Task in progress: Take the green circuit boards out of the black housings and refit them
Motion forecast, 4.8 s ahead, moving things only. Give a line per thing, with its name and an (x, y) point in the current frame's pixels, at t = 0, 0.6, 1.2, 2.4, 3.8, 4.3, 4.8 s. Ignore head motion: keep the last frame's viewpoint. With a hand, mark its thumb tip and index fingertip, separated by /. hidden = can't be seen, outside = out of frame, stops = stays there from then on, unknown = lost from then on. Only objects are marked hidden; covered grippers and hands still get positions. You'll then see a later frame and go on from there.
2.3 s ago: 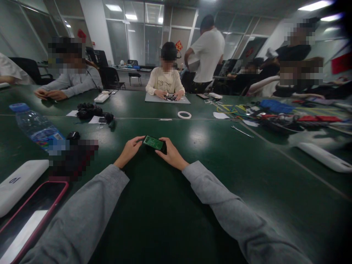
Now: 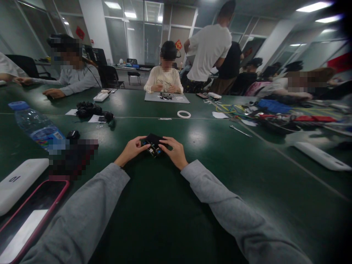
green circuit board with small screen: (152, 150) (151, 150) (149, 150) (147, 149) (311, 191) stops
black plastic housing: (155, 140) (163, 137) (171, 139) (170, 138) (171, 139) (171, 139) (168, 144)
left hand: (149, 146)/(147, 138) (148, 148)/(147, 140) (144, 151)/(144, 143) (143, 151)/(142, 143) (142, 150)/(144, 145) stops
right hand: (161, 146)/(160, 141) (169, 139)/(169, 139) (183, 135)/(179, 138) (170, 140)/(174, 133) unknown

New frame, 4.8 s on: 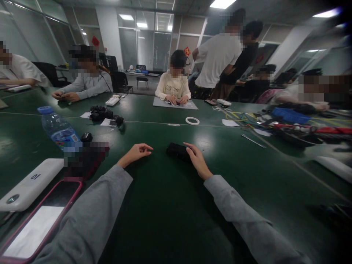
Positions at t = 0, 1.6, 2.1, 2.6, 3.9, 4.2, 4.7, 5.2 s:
black plastic housing: hidden hidden hidden (278, 172) (164, 153) (162, 153) stops
left hand: (151, 153)/(152, 150) (150, 154)/(152, 150) (151, 153)/(152, 151) (152, 154)/(152, 151) (153, 147)/(152, 146) (153, 146)/(152, 145) (155, 146)/(154, 144) (156, 147)/(153, 144)

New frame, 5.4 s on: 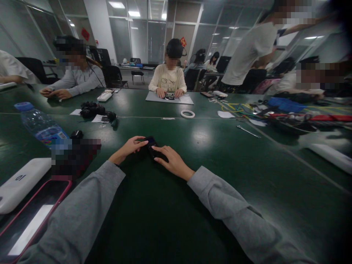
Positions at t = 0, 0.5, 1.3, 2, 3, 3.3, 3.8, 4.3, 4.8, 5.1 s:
black plastic housing: (153, 147) (158, 150) (161, 146) stops
green circuit board with small screen: (153, 147) (158, 149) (161, 145) stops
left hand: (148, 142)/(146, 139) (154, 143)/(153, 136) (158, 150)/(155, 138) (158, 151)/(154, 139) (158, 147)/(156, 140) (157, 151)/(156, 141) (157, 151)/(155, 140) (157, 150)/(155, 140) (158, 152)/(156, 141) (157, 149)/(156, 141)
right hand: (156, 160)/(153, 148) (161, 153)/(162, 145) (164, 150)/(168, 144) (164, 150)/(167, 141) (163, 151)/(168, 147) (162, 150)/(167, 148) (163, 148)/(165, 142) (162, 149)/(164, 142) (161, 151)/(162, 142) (161, 152)/(161, 143)

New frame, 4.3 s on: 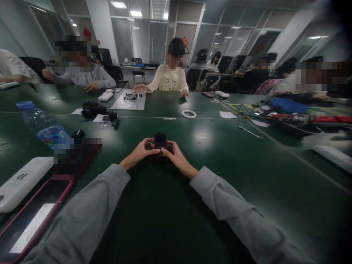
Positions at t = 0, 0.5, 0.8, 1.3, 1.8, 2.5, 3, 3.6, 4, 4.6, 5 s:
green circuit board with small screen: (161, 146) (162, 146) (161, 145) (161, 146) (161, 146) (161, 145) (162, 145) (160, 144) (163, 145) (168, 145) hidden
left hand: (159, 151)/(156, 141) (159, 153)/(157, 141) (159, 150)/(158, 142) (159, 149)/(158, 141) (160, 149)/(158, 141) (162, 149)/(159, 141) (160, 152)/(159, 140) (156, 144)/(153, 137) (160, 149)/(155, 140) stops
right hand: (163, 150)/(165, 143) (162, 152)/(163, 143) (162, 153)/(162, 144) (162, 152)/(163, 143) (162, 153)/(163, 143) (162, 153)/(163, 143) (163, 151)/(164, 143) (159, 158)/(166, 138) (160, 157)/(165, 140) (162, 154)/(166, 146) (161, 154)/(166, 144)

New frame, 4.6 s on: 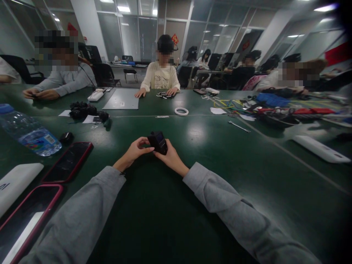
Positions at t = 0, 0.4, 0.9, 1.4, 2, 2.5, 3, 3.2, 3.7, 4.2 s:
black plastic housing: (158, 143) (157, 143) (164, 137) (157, 143) (154, 146) (153, 146) (165, 138) (165, 138) (162, 141) (162, 142)
green circuit board with small screen: (161, 142) hidden hidden hidden hidden hidden (148, 147) (148, 147) (148, 148) (145, 147)
left hand: (153, 149)/(151, 141) (153, 149)/(150, 140) (148, 140)/(149, 135) (145, 135)/(157, 137) (145, 136)/(156, 139) (137, 135)/(153, 139) (139, 135)/(151, 138) stops
right hand: (155, 152)/(159, 143) (154, 151)/(159, 142) (162, 142)/(162, 138) (154, 150)/(160, 137) (151, 155)/(156, 137) (152, 154)/(155, 139) (165, 142)/(170, 131) (165, 142)/(169, 133) (165, 147)/(166, 134) (163, 147)/(163, 137)

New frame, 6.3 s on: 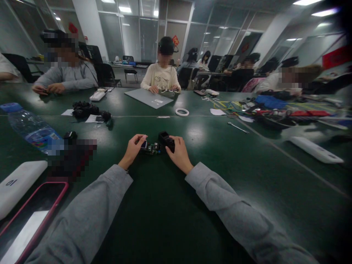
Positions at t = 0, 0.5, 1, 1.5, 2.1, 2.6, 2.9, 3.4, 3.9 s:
black plastic housing: (167, 142) (167, 143) (165, 142) (164, 142) (166, 137) (170, 138) (173, 137) (171, 138) (169, 139)
left hand: (146, 136)/(147, 137) (153, 152)/(150, 138) stops
right hand: (168, 147)/(170, 137) (168, 149)/(169, 137) (166, 149)/(167, 137) (165, 151)/(166, 136) (166, 146)/(171, 131) (169, 142)/(173, 134) (177, 139)/(179, 134) (170, 145)/(176, 133) (169, 144)/(174, 135)

